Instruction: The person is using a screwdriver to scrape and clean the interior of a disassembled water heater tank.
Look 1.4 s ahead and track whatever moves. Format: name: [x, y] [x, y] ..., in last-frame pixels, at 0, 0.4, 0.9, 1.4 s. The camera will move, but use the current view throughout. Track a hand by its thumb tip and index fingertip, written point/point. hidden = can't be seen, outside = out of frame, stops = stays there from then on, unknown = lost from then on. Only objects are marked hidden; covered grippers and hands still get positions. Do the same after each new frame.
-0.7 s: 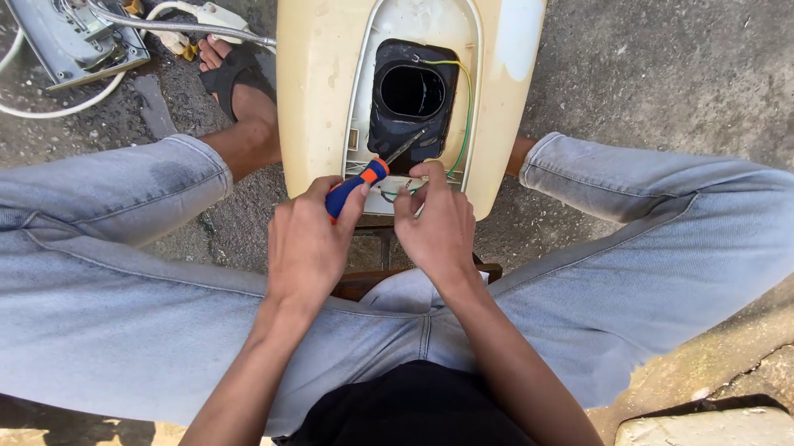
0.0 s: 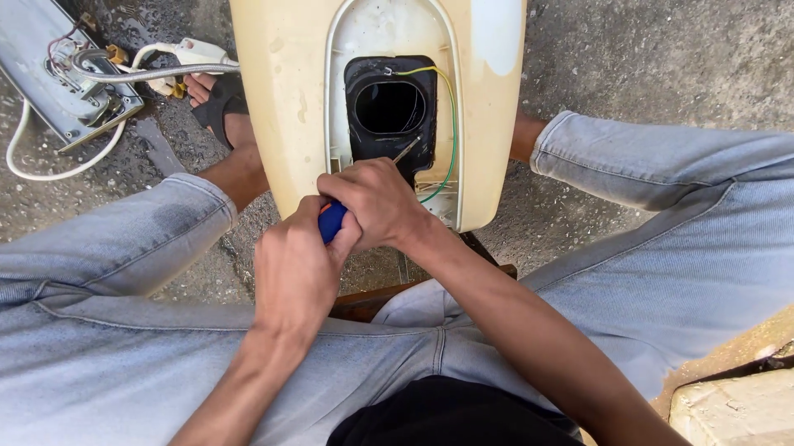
blue and orange screwdriver: [334, 218] [344, 221] [349, 223] [364, 216]
left hand: [345, 216]/[329, 217] [354, 219]/[334, 215] [360, 221]/[335, 215] [373, 212]/[351, 212]
right hand: [322, 233]/[332, 201] [326, 235]/[336, 200] [333, 233]/[337, 205] [350, 236]/[353, 197]

